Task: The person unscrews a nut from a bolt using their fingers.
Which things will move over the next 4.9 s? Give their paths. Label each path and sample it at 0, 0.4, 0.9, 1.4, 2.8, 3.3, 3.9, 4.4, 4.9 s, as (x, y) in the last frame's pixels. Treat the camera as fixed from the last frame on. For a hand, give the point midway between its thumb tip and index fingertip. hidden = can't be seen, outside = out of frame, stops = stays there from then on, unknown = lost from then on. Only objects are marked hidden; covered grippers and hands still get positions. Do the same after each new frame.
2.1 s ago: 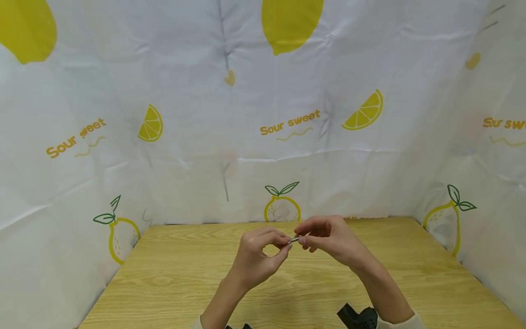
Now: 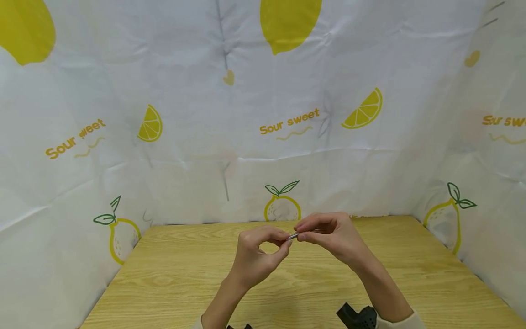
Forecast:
silver metal bolt: (293, 237) (294, 236) (293, 237) (293, 237) (292, 235) (281, 242) (271, 260) stops
small silver nut: (298, 234) (300, 233) (301, 234) (301, 234) (304, 231) (307, 227) (307, 227) (305, 230) (297, 242)
left hand: (296, 243) (296, 243) (296, 245) (296, 243) (295, 242) (286, 245) (275, 260) stops
right hand: (305, 234) (304, 237) (305, 237) (304, 236) (310, 232) (311, 230) (312, 231) (311, 233) (302, 245)

